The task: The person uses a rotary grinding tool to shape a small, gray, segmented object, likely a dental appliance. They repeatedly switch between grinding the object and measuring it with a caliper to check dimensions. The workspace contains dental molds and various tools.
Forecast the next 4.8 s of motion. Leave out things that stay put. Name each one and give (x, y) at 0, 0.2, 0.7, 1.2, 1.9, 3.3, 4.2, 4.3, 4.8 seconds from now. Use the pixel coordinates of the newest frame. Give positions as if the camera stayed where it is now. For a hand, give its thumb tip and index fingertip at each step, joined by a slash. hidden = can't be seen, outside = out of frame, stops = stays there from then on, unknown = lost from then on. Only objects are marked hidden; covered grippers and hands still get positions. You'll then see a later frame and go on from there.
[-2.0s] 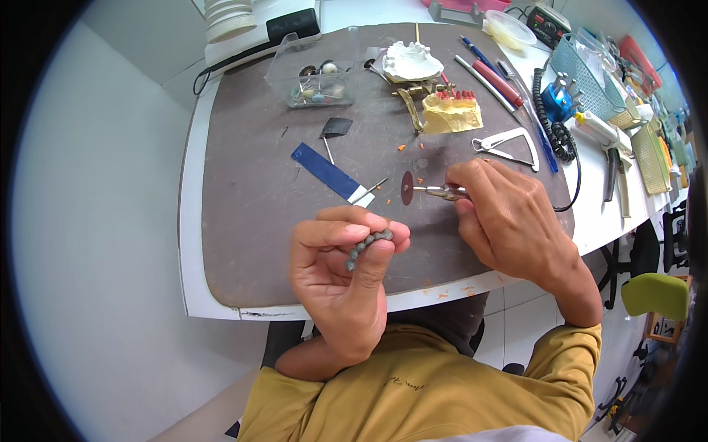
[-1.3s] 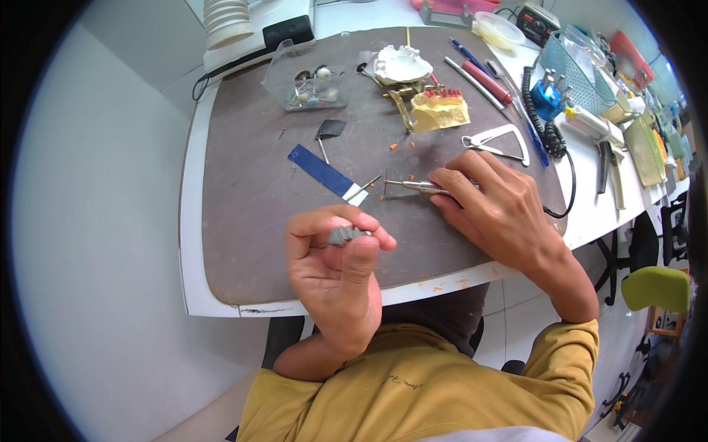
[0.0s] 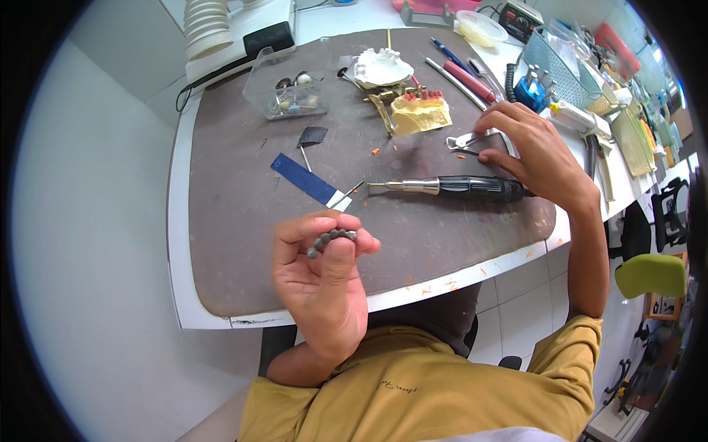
gray segmented dental bridge: (330, 236) (314, 227) (314, 233) (319, 234) (322, 235) (325, 236) (327, 234) (323, 233) (307, 231)
metal dental caliper: (482, 141) (490, 142) (399, 249) (388, 241) (391, 240) (392, 239) (400, 234) (400, 233) (403, 240)
left hand: (339, 243)/(320, 220) (325, 238)/(310, 216) (323, 242)/(312, 219) (326, 242)/(320, 217) (331, 246)/(323, 223) (335, 245)/(327, 222) (337, 242)/(320, 219) (335, 242)/(320, 220) (319, 238)/(307, 215)
right hand: (488, 149)/(492, 128) (493, 151)/(501, 130) (414, 251)/(416, 240) (393, 234)/(413, 257) (398, 236)/(414, 258) (397, 231)/(417, 259) (394, 260)/(387, 227) (396, 261)/(388, 229) (393, 269)/(394, 263)

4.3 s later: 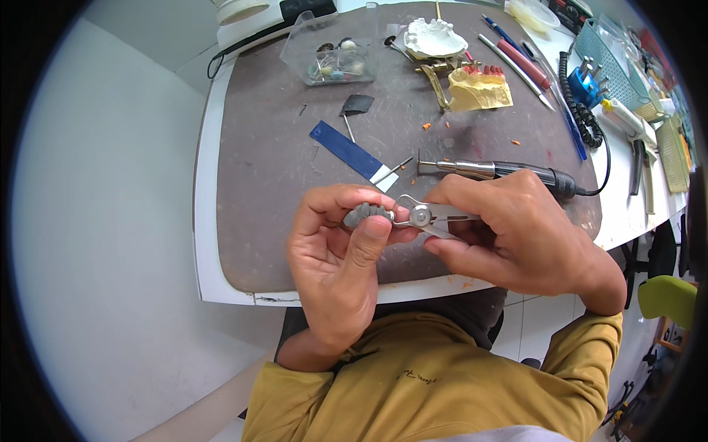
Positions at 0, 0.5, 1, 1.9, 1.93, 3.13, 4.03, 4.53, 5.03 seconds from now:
gray segmented dental bridge: (367, 212) (349, 209) (377, 213) (361, 209) (361, 209) (366, 208) (358, 229) (378, 209) (381, 213)
metal dental caliper: (454, 220) (459, 229) (452, 264) (464, 263) (463, 263) (460, 266) (444, 250) (457, 210) (457, 217)
left hand: (381, 223)/(365, 197) (363, 218)/(351, 191) (382, 223)/(375, 197) (367, 221)/(365, 190) (367, 221)/(365, 190) (367, 224)/(373, 186) (371, 231)/(354, 205) (378, 224)/(358, 205) (375, 225)/(356, 206)
right hand: (443, 249)/(438, 214) (441, 259)/(441, 252) (437, 229)/(439, 294) (463, 243)/(421, 287) (462, 245)/(421, 287) (460, 250)/(422, 295) (449, 265)/(429, 269) (458, 243)/(436, 189) (459, 240)/(431, 187)

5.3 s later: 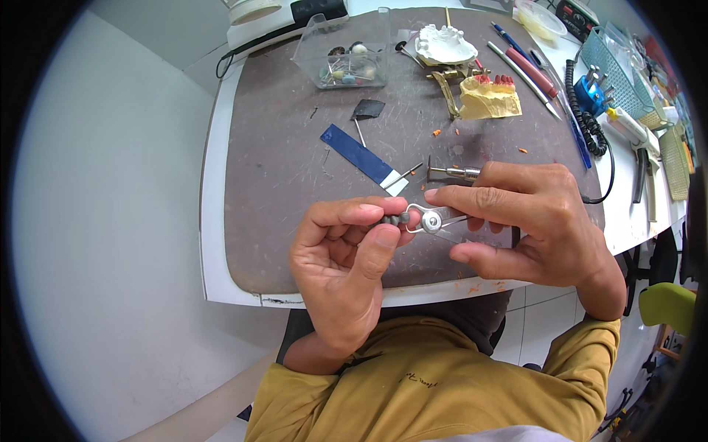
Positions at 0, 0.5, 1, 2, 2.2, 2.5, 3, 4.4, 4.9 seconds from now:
gray segmented dental bridge: (392, 219) (387, 218) (372, 215) (388, 241) (393, 242) stops
metal dental caliper: (465, 225) (453, 236) (457, 241) (467, 245) (472, 240) (470, 244) (471, 242) (466, 244) (474, 242)
left hand: (386, 231)/(367, 212) (377, 232)/(363, 202) (376, 229)/(349, 188) (397, 248)/(392, 223) (400, 249)/(397, 225) unknown
right hand: (463, 248)/(440, 194) (458, 240)/(444, 206) (477, 220)/(465, 235) (469, 223)/(466, 234) (463, 236)/(464, 237) (460, 234)/(461, 242) stops

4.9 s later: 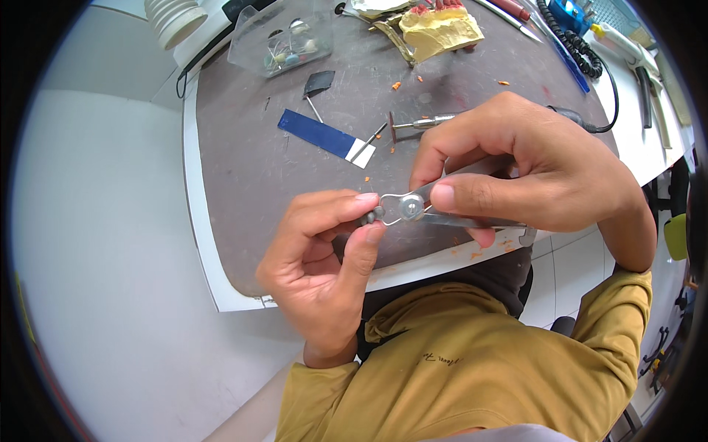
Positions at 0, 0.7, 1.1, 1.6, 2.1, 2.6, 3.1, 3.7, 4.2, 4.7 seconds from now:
gray segmented dental bridge: (368, 217) (369, 221) (352, 220) (350, 217) (368, 217) (367, 219) (356, 220) (369, 223) (365, 225) (352, 224)
left hand: (377, 227)/(361, 201) (382, 227)/(363, 204) (364, 224)/(343, 198) (363, 222)/(347, 200) (377, 226)/(360, 199) (378, 227)/(363, 200) (363, 222)/(351, 199) (382, 228)/(361, 203) (386, 231)/(360, 205) (372, 228)/(345, 200)
right hand: (435, 196)/(439, 207) (434, 196)/(436, 208) (440, 198)/(431, 207) (439, 196)/(435, 204) (437, 199)/(443, 207) (436, 203)/(444, 212) (443, 203)/(432, 216) (436, 201)/(439, 211) (434, 202)/(438, 212) (438, 201)/(426, 211)

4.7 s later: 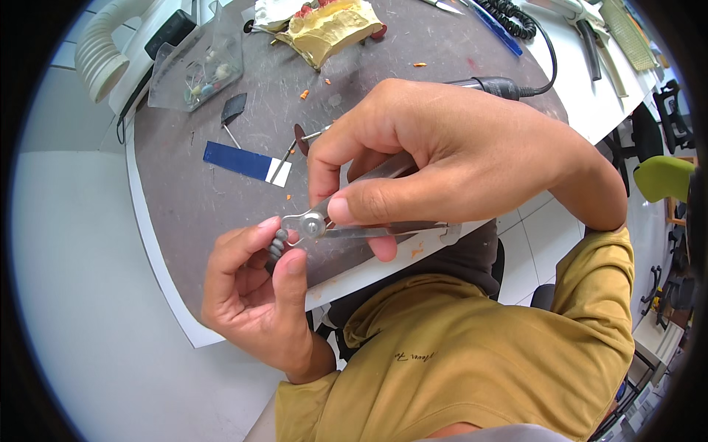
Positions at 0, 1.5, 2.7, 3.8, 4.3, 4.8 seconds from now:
gray segmented dental bridge: (275, 249) (274, 237) (287, 202) (277, 227) stops
rotary grinding handpiece with disc: (470, 85) (398, 106) (380, 140) (378, 165) stops
metal dental caliper: (363, 213) (325, 169) stops
left hand: (296, 248)/(265, 226) (264, 265)/(290, 201) (279, 220)/(272, 193) (285, 237)/(268, 223) (288, 237)/(269, 223) unknown
right hand: (350, 211)/(348, 221) (393, 122)/(388, 94) (333, 221)/(402, 152) (329, 214)/(386, 166) stops

